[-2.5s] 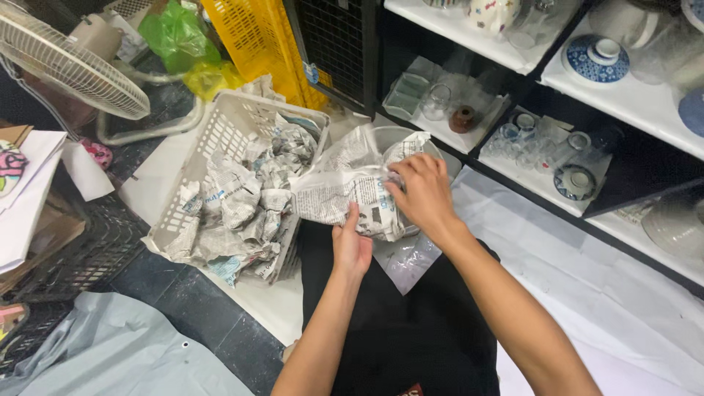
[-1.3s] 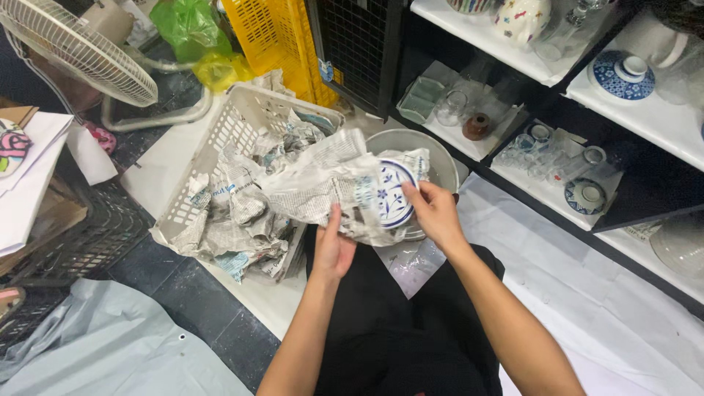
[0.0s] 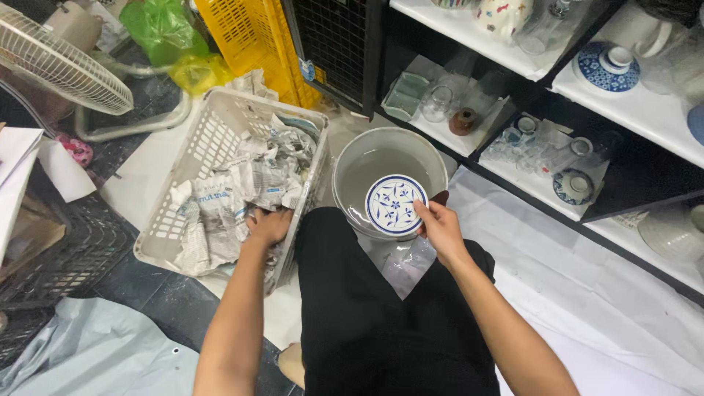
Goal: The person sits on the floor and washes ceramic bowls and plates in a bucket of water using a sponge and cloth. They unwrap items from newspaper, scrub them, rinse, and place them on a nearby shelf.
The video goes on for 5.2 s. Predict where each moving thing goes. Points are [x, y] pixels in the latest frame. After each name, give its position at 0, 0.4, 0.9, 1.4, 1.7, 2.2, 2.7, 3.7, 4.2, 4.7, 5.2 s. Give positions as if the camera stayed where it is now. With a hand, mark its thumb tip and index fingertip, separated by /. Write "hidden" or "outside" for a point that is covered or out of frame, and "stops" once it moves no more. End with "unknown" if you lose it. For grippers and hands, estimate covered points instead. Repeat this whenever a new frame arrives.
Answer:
small blue and white floral plate: [396, 205] [408, 203] [408, 203] [395, 185] [384, 196] [375, 201] [384, 192] [386, 198] stops
newspaper wrapping sheet: [242, 196] [244, 172] stops
left hand: [292, 213]/[289, 213] [273, 203]/[268, 198] [379, 209]/[379, 207] [374, 214]/[373, 206] [373, 211]/[373, 209] [374, 210]/[375, 210] [376, 204]/[364, 180] [384, 201]/[363, 188] [375, 199]/[364, 189] [375, 197]/[365, 188] [373, 189]/[362, 194]
right hand: [417, 202]/[411, 213] [429, 202]/[421, 211] [431, 198]/[420, 200] [405, 186]/[404, 185] [395, 190]/[392, 191] [385, 199]/[386, 190] [394, 192]/[394, 185] [396, 189]/[401, 185] [385, 202]/[408, 180] [390, 194]/[406, 180] [400, 187]/[402, 184]

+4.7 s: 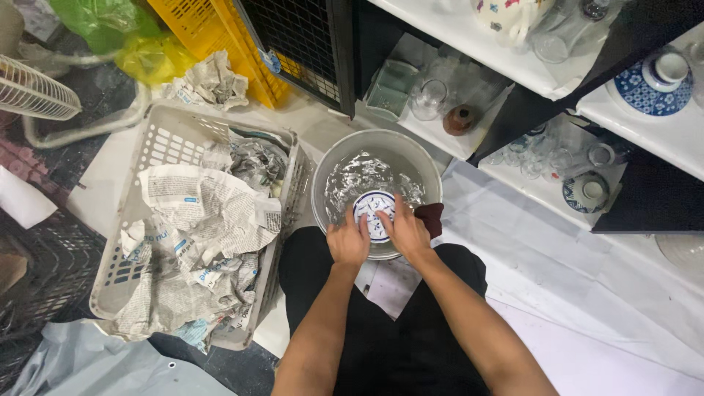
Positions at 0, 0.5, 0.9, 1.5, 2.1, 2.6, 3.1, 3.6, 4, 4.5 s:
left hand: [363, 216]/[351, 205] [361, 205]/[349, 208] [377, 231]/[366, 203] [371, 232]/[371, 211] [360, 198]/[358, 203] [375, 211]/[362, 201] [378, 218]/[363, 203] [373, 212]/[364, 201] [369, 188]/[358, 204] [373, 228]/[368, 203]
right hand: [381, 213]/[399, 193] [391, 206]/[394, 199] [394, 205]/[397, 195] [394, 204]/[396, 197] [389, 209]/[395, 191] [388, 210]/[400, 190] [388, 208]/[400, 193] [396, 205]/[400, 192] stops

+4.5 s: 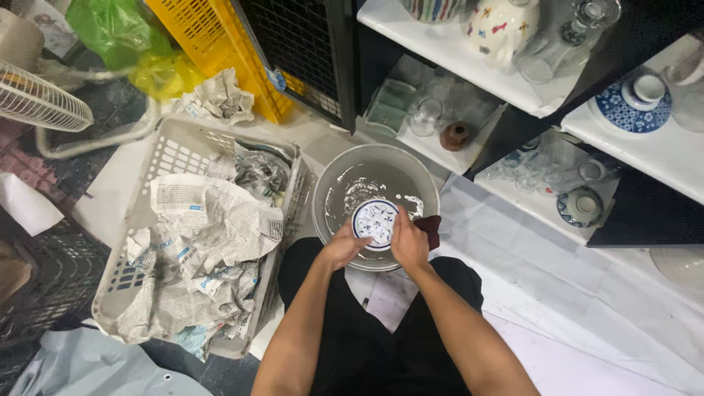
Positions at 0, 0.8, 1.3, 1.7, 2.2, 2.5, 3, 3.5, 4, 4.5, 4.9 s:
small blue and white floral plate: [376, 224] [376, 222] [378, 213] [375, 210] [378, 236] [381, 230] [377, 237] [377, 237] [374, 212] stops
left hand: [373, 239]/[368, 214] [383, 212]/[357, 215] [377, 215]/[374, 206] [371, 215]/[372, 210] [377, 229]/[370, 227] [378, 230]/[373, 221] [377, 234]/[373, 230] [370, 245]/[368, 232] [364, 236]/[360, 217] [364, 239]/[361, 226] [364, 230]/[355, 207]
right hand: [398, 219]/[401, 204] [396, 219]/[399, 205] [388, 218]/[402, 200] [384, 223]/[389, 218] [385, 225]/[392, 222] [387, 224]/[392, 222] [392, 222]/[394, 222] [392, 224]/[394, 225] [389, 221]/[394, 220] [389, 225]/[398, 221] [400, 221]/[401, 220]

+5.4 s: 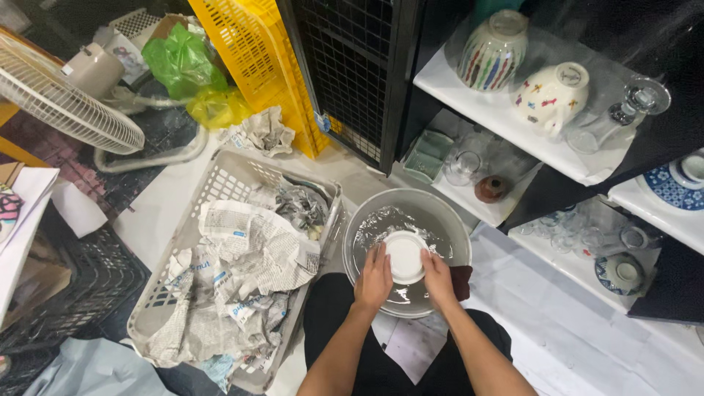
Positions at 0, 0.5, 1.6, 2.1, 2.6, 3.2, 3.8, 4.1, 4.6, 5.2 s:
small blue and white floral plate: [405, 257] [410, 258] [411, 238] [417, 238] [413, 234] [418, 210] [414, 231] [413, 240] [413, 246] [429, 237]
left hand: [389, 259]/[385, 243] [388, 259]/[387, 255] [386, 256]/[385, 251] [385, 241]/[391, 241] [387, 231]/[393, 230] [402, 229]/[398, 213] [402, 242]/[394, 230] [396, 236]/[395, 243] [395, 238]/[394, 243] [418, 239]/[417, 236]
right hand: [423, 250]/[416, 255] [412, 245]/[420, 252] [418, 246]/[427, 238] [431, 243]/[434, 236] [429, 246]/[431, 240] [443, 233]/[447, 216] [434, 246]/[444, 224] [444, 240]/[435, 235] [446, 268]/[439, 252] [455, 243]/[445, 251]

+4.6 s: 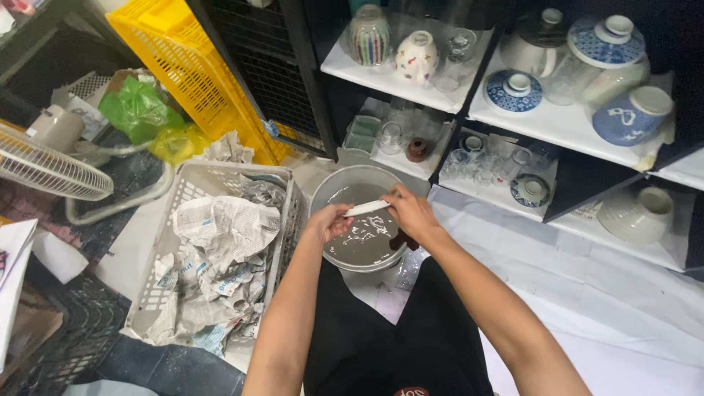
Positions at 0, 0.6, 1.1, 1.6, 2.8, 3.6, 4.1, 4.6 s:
small blue and white floral plate: [367, 208] [378, 198] [531, 205] outside outside outside hidden hidden
newspaper wrapping sheet: [225, 228] [225, 228] [225, 228] [225, 228] [225, 228] [225, 228] [225, 228] [215, 237]
left hand: [351, 204]/[352, 210] [367, 198]/[367, 197] [501, 196]/[505, 196] outside [696, 235]/[693, 228] [518, 214]/[515, 202] [318, 205]/[315, 195] [240, 238]/[240, 238]
right hand: [388, 211]/[381, 200] [397, 194]/[392, 204] [586, 219]/[571, 224] outside outside [536, 219]/[543, 210] [341, 223]/[341, 205] [244, 259]/[234, 229]

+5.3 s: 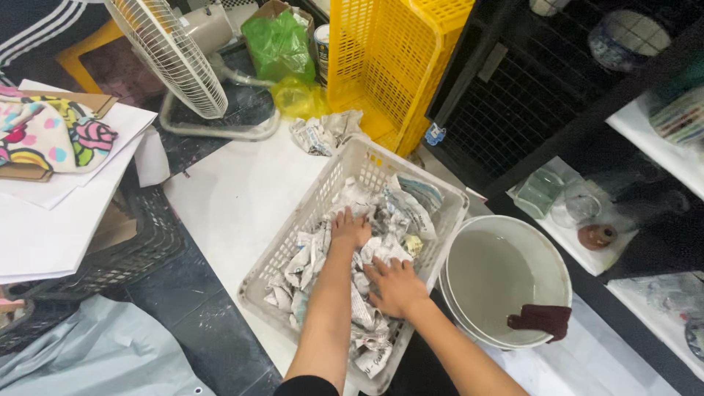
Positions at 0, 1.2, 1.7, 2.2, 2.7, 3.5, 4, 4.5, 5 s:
newspaper wrapping sheet: [363, 244] [360, 252] [359, 252] [373, 268] [358, 255] [350, 256] stops
crumpled newspaper wad: hidden hidden hidden hidden [345, 302] [345, 302] [344, 292] [384, 238] [382, 235]
left hand: [368, 222]/[364, 211] [364, 246]/[365, 239] [364, 245]/[363, 237] [361, 221]/[355, 204] [332, 257]/[291, 258] [342, 265]/[325, 268] [339, 250]/[333, 260] [351, 279]/[325, 260] [372, 319]/[357, 292]
right hand: [374, 297]/[370, 264] [382, 263]/[391, 237] [380, 253]/[386, 249] [349, 348]/[339, 287] [392, 254]/[384, 230] [378, 329]/[366, 254] [377, 291]/[361, 253] [393, 241]/[396, 229] [396, 236]/[398, 223]

